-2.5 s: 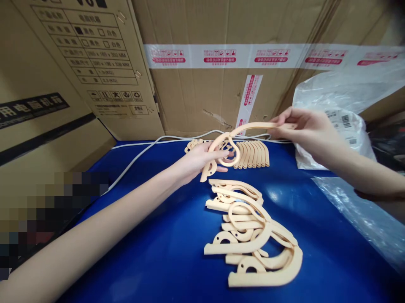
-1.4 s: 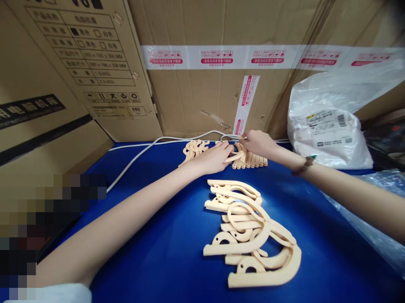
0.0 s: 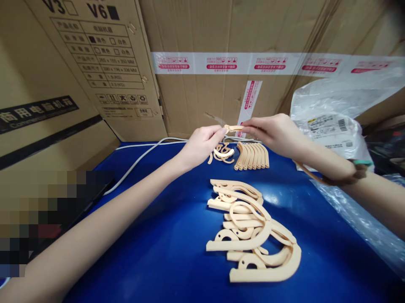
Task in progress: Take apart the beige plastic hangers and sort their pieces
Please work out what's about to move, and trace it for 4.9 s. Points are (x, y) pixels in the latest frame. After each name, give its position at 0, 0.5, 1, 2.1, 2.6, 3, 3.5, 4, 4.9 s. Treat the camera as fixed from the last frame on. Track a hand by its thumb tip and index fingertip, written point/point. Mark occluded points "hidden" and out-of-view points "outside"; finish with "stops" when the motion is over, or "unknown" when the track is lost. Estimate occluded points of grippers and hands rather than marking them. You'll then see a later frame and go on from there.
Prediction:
beige folding hanger: (237, 129) (288, 165) (252, 133) (258, 144) hidden hidden hidden hidden hidden
beige folding hanger: (244, 224) (244, 224) (244, 224) (244, 224) (244, 224) (244, 224) (245, 211) (269, 183) (247, 142)
left hand: (226, 129)/(217, 144) (209, 136)/(207, 148) (235, 134)/(237, 151) (199, 142)/(195, 143) (231, 166)/(238, 157) (234, 166)/(239, 158) (232, 179)/(231, 168) (237, 126)/(233, 141) (225, 141)/(228, 152)
right hand: (243, 131)/(241, 135) (254, 128)/(248, 134) (277, 121)/(286, 114) (254, 145)/(253, 146) (252, 158)/(245, 159) (248, 162)/(245, 163) (243, 188)/(237, 180) (249, 136)/(247, 134) (277, 126)/(284, 125)

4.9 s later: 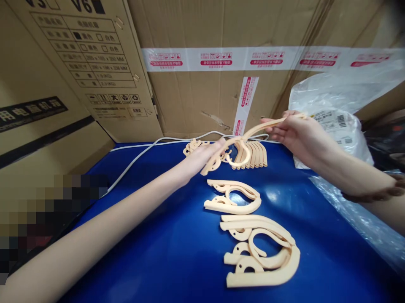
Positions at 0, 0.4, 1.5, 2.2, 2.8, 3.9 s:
beige folding hanger: (244, 141) (232, 151) (210, 157) (238, 140) (307, 157) (257, 144)
left hand: (221, 141)/(225, 152) (237, 159)/(237, 151) (224, 136)/(224, 150) (227, 134)/(217, 150) (228, 135)/(225, 146) (222, 138)/(224, 148)
right hand: (274, 124)/(281, 123) (250, 146)/(248, 140) (246, 143)/(248, 141) (246, 139)/(243, 142) (255, 133)/(253, 143) (251, 137)/(246, 149)

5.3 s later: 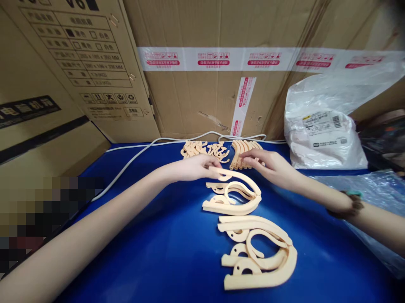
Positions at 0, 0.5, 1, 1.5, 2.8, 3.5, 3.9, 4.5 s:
beige folding hanger: (236, 189) (278, 165) (313, 160) (279, 154) (222, 150) (215, 156) (237, 133) (292, 166)
beige hanger arm piece: hidden hidden hidden hidden (265, 143) (257, 153) hidden hidden
small beige hanger extension: hidden (226, 156) (197, 148) (198, 156) hidden hidden hidden hidden
left hand: (224, 177)/(223, 176) (229, 125)/(225, 141) (201, 130)/(199, 141) (212, 135)/(210, 142) (230, 162)/(229, 157) (226, 137)/(221, 149) (223, 129)/(222, 145) (226, 140)/(219, 150)
right hand: (245, 160)/(238, 160) (251, 136)/(252, 139) (260, 138)/(253, 148) (273, 122)/(269, 123) (252, 135)/(248, 143) (244, 136)/(247, 144) (237, 134)/(238, 141) (262, 122)/(254, 127)

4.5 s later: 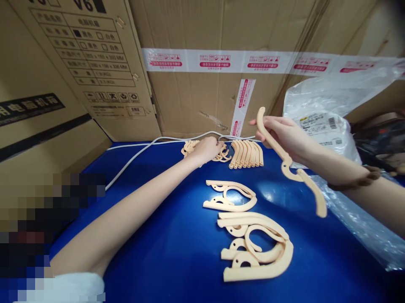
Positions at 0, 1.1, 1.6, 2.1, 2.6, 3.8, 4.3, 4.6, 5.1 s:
beige folding hanger: (290, 164) hidden (260, 154) hidden hidden hidden hidden hidden hidden
beige folding hanger: (232, 196) (232, 196) (232, 196) (232, 196) (233, 197) (311, 150) (285, 156) (228, 129) (220, 133)
small beige hanger extension: hidden (181, 146) (181, 156) hidden hidden hidden hidden hidden hidden
left hand: (226, 140)/(220, 149) (187, 132)/(190, 140) (184, 146)/(183, 146) (199, 151)/(196, 146) (220, 180)/(215, 174) (178, 140)/(178, 147) (189, 134)/(187, 138) (217, 132)/(224, 145) (217, 144)/(222, 129)

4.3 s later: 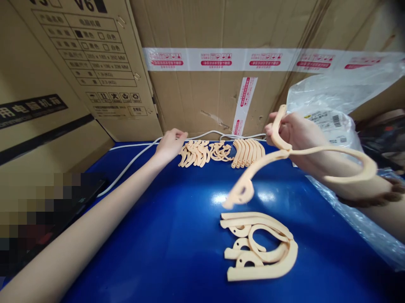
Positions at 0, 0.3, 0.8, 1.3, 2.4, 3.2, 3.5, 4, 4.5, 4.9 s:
beige folding hanger: (288, 154) (230, 127) (222, 132) (219, 143) (215, 147) (219, 152) (232, 146) (234, 146) (231, 141) (239, 146)
left hand: (190, 133)/(189, 137) (219, 131)/(226, 144) (219, 143)/(224, 128) (227, 163)/(228, 157) (225, 151)/(217, 154) (232, 148)/(232, 154) (242, 142)/(241, 146) (245, 144)/(242, 146) (245, 121)/(242, 144) (221, 120)/(215, 136)
right hand: (274, 118)/(271, 116) (258, 120)/(271, 113) (249, 125)/(240, 116) (245, 139)/(240, 143) (263, 146)/(266, 146) (258, 145)/(264, 141) (260, 145)/(262, 141) (261, 147)/(259, 147) (251, 131)/(249, 142) (241, 136)/(242, 142)

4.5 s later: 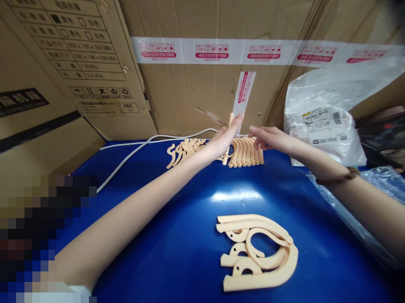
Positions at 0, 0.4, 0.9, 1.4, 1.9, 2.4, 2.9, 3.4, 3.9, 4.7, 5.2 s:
beige folding hanger: (228, 140) (236, 145) (230, 137) (263, 149) (230, 136) (252, 123) (238, 145) (237, 148) (236, 150) hidden hidden
beige folding hanger: (261, 252) (261, 252) (261, 252) (261, 252) (261, 252) (261, 252) (261, 252) (261, 250) (262, 238) (271, 189) (332, 136)
small beige hanger extension: hidden hidden hidden hidden (219, 147) (180, 140) (190, 154) hidden hidden hidden hidden
small beige hanger extension: hidden hidden hidden hidden hidden hidden hidden hidden hidden (214, 159) (197, 134)
left hand: (242, 119)/(240, 142) (217, 117)/(210, 134) (224, 130)/(216, 148) (220, 133)/(216, 143) (224, 138)/(228, 147) (185, 130)/(188, 137) (206, 145)/(200, 143) (235, 242)/(227, 221) (215, 208)/(218, 208) (222, 141)/(225, 150) (196, 125)/(199, 134)
right hand: (249, 129)/(247, 140) (239, 134)/(240, 141) (244, 141)/(242, 143) (271, 110)/(267, 108) (241, 139)/(242, 142) (249, 123)/(248, 125) (241, 146)/(235, 146) (246, 150)/(236, 152) (243, 141)/(234, 144) (235, 146)/(232, 147) (259, 121)/(256, 133)

